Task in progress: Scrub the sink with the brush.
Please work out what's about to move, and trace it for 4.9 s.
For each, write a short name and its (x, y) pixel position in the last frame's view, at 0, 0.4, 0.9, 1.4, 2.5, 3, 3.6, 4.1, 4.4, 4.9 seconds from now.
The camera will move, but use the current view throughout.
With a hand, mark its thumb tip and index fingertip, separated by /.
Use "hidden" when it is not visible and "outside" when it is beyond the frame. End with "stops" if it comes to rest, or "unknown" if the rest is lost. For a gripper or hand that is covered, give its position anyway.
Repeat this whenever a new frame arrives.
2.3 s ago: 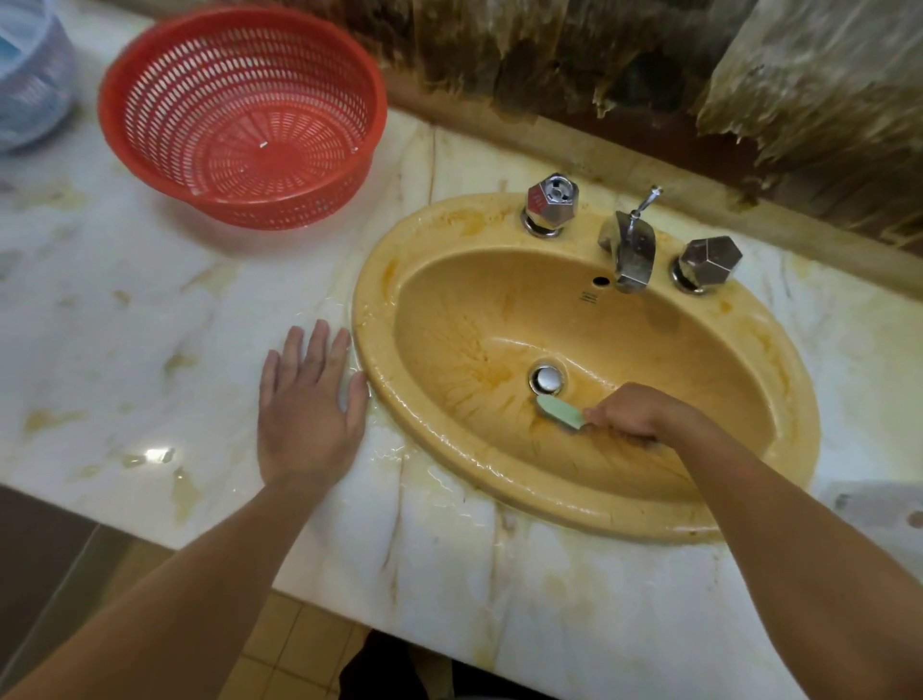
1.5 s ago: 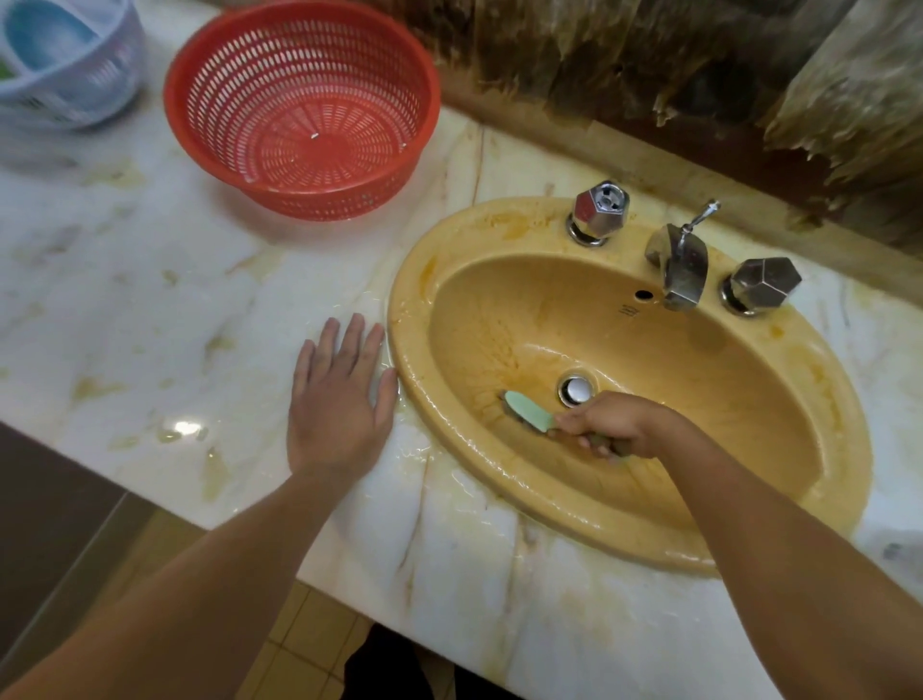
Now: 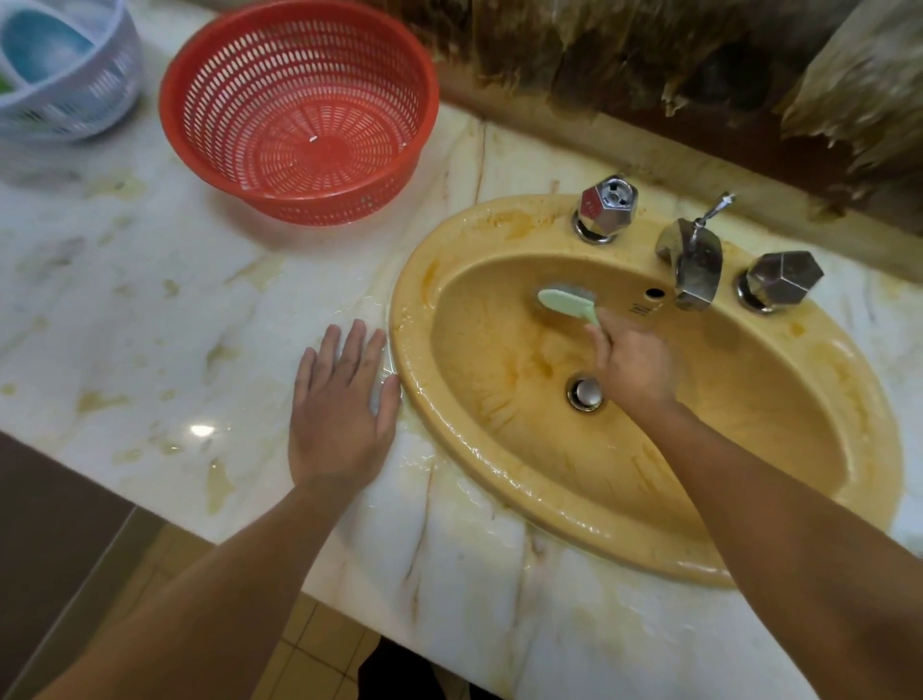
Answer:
light green scrub brush: (571, 305) (581, 322) (599, 330) (607, 331) (651, 381) (664, 399) (678, 454) (691, 470) (706, 473) (694, 498)
right hand: (589, 330)/(592, 333) (600, 343)/(608, 337) (618, 351)/(627, 336) (633, 370)/(628, 352) (679, 394)/(677, 382) (698, 411)/(697, 406) (714, 448)/(736, 463) (726, 464)/(754, 482) (728, 453)/(757, 469) (726, 463)/(764, 480)

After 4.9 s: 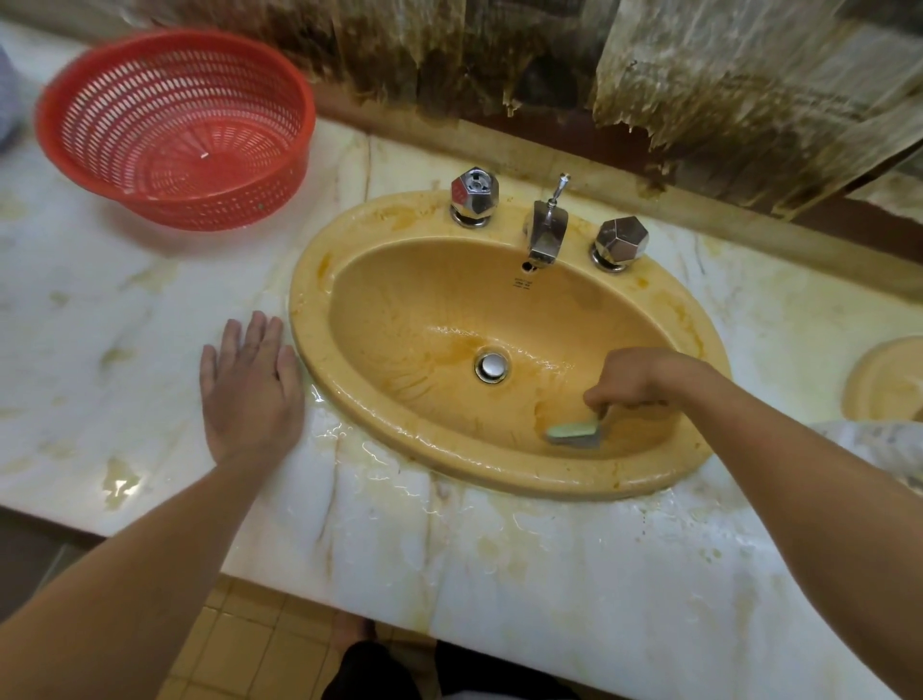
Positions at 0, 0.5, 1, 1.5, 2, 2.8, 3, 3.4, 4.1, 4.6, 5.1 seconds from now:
light green scrub brush: (577, 432) (540, 431) (538, 413) (519, 402) (480, 407) (454, 375) (431, 382) (410, 374) (406, 362) (396, 349) (390, 301)
left hand: (278, 349)/(267, 321) (278, 350)/(267, 321) (279, 351)/(268, 322) (280, 348)/(268, 320) (281, 348)/(269, 319) (271, 323)/(270, 294) stops
right hand: (598, 398)/(625, 404) (568, 406)/(593, 418) (555, 396)/(581, 406) (535, 393)/(558, 403) (510, 399)/(529, 410) (482, 377)/(494, 397) (466, 377)/(473, 396) (444, 378)/(429, 375) (437, 358)/(424, 355) (426, 350)/(414, 356) (412, 322)/(397, 314)

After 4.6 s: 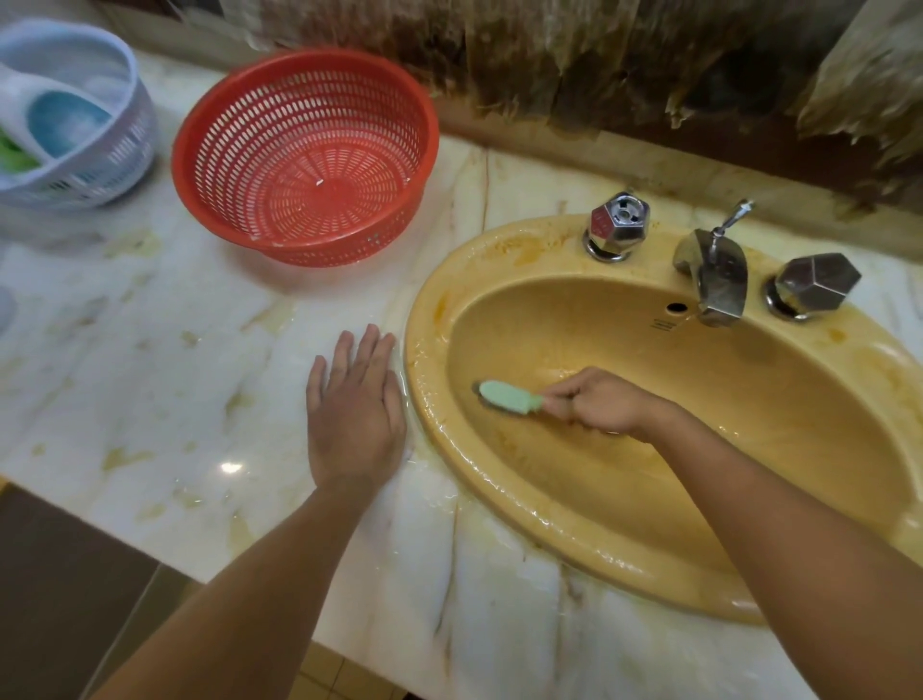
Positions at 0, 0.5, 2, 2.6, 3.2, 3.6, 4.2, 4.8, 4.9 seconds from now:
light green scrub brush: (511, 397) (508, 343) (526, 350) (556, 315) (571, 347) (562, 345) (577, 306) (587, 326) (592, 336)
right hand: (545, 400)/(531, 406) (531, 369)/(515, 359) (559, 357)/(552, 347) (584, 343)/(584, 335) (601, 355)/(617, 359) (589, 353)/(613, 360) (600, 337)/(621, 346) (614, 347)/(633, 352) (619, 351)/(636, 349)

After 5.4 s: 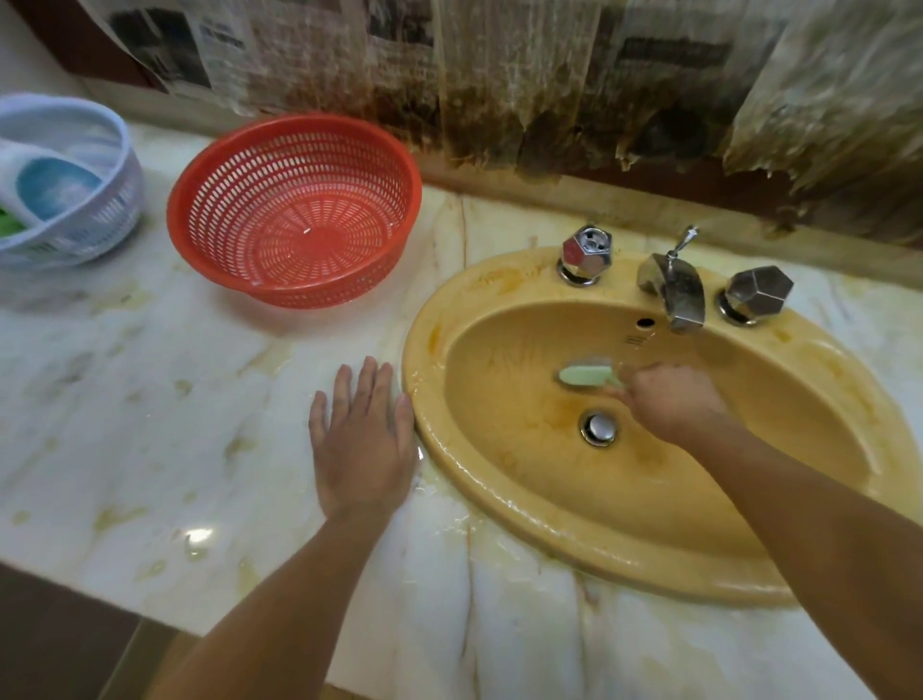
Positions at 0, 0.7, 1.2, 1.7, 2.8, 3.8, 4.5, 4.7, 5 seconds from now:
light green scrub brush: (590, 375) (604, 336) (621, 373) (644, 344) (674, 375) (713, 355) (731, 399) (737, 394) (731, 432)
left hand: (398, 395)/(380, 362) (399, 395)/(381, 365) (399, 396)/(380, 365) (402, 397)/(381, 364) (406, 398)/(377, 362) (533, 465)/(497, 392) (542, 474)/(504, 394) stops
right hand: (608, 377)/(622, 364) (641, 368)/(646, 359) (657, 378)/(664, 371) (678, 378)/(693, 383) (709, 394)/(724, 392) (738, 398)/(754, 395) (754, 418)/(771, 401) (761, 418)/(779, 406) (756, 432)/(774, 430)

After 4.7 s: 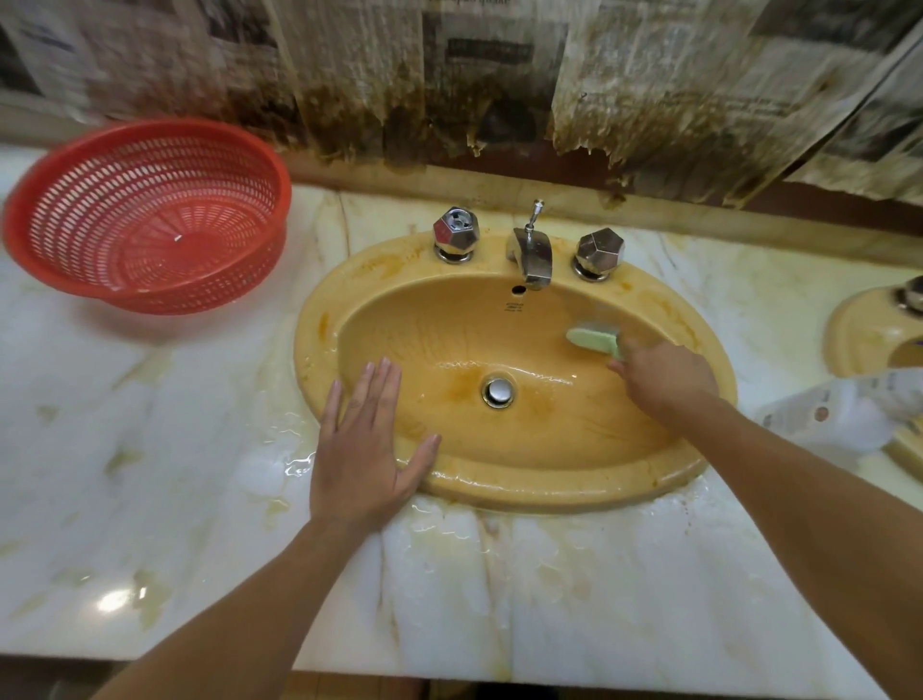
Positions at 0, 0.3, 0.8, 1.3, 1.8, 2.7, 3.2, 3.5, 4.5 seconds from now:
light green scrub brush: (596, 339) (597, 373) (568, 388) (553, 383) (612, 350) (635, 345) (646, 354) (616, 423) (623, 411)
right hand: (614, 355)/(629, 345) (613, 368)/(630, 366) (583, 383)/(606, 402) (568, 384)/(588, 402) (629, 352)/(650, 359) (660, 361)/(679, 364) (664, 359)/(688, 361) (637, 394)/(676, 409) (633, 387)/(661, 398)

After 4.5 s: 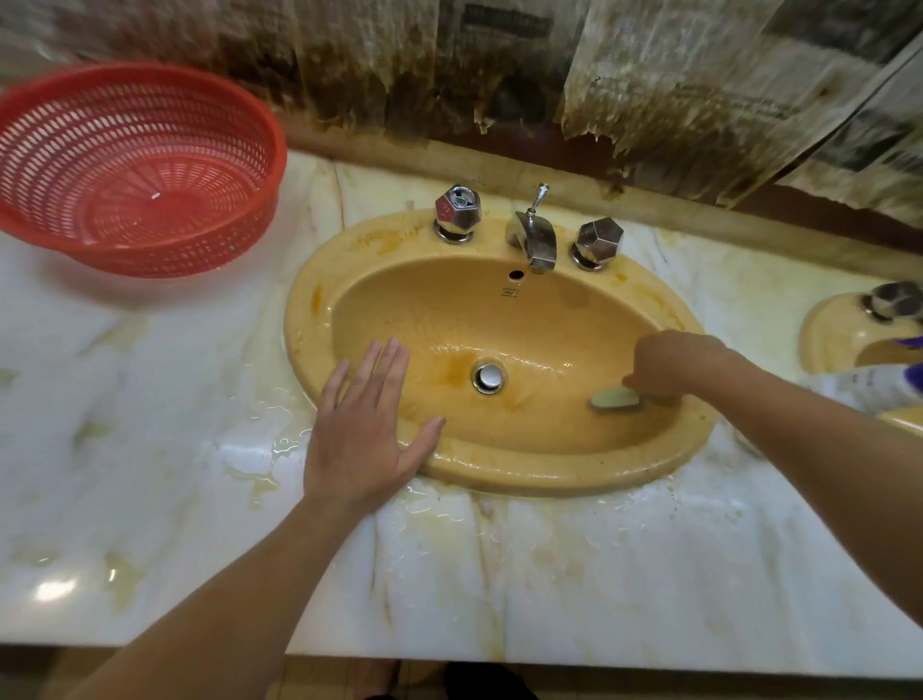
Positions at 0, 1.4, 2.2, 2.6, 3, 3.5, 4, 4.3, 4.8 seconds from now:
light green scrub brush: (617, 398) (578, 429) (585, 397) (623, 427) (583, 437) (553, 437) (550, 437) (536, 435) (506, 432)
left hand: (433, 411)/(396, 348) (434, 411)/(396, 348) (435, 411)/(399, 348) (412, 413)/(366, 351) (367, 413)/(308, 384) (314, 405)/(293, 381) (294, 407)/(262, 387) (298, 412)/(268, 381) (293, 402)/(266, 369)
right hand: (628, 375)/(655, 386) (602, 402)/(632, 414) (595, 386)/(619, 392) (634, 391)/(657, 401) (606, 404)/(643, 411) (577, 410)/(602, 428) (573, 408)/(601, 427) (566, 407)/(581, 429) (535, 407)/(566, 424)

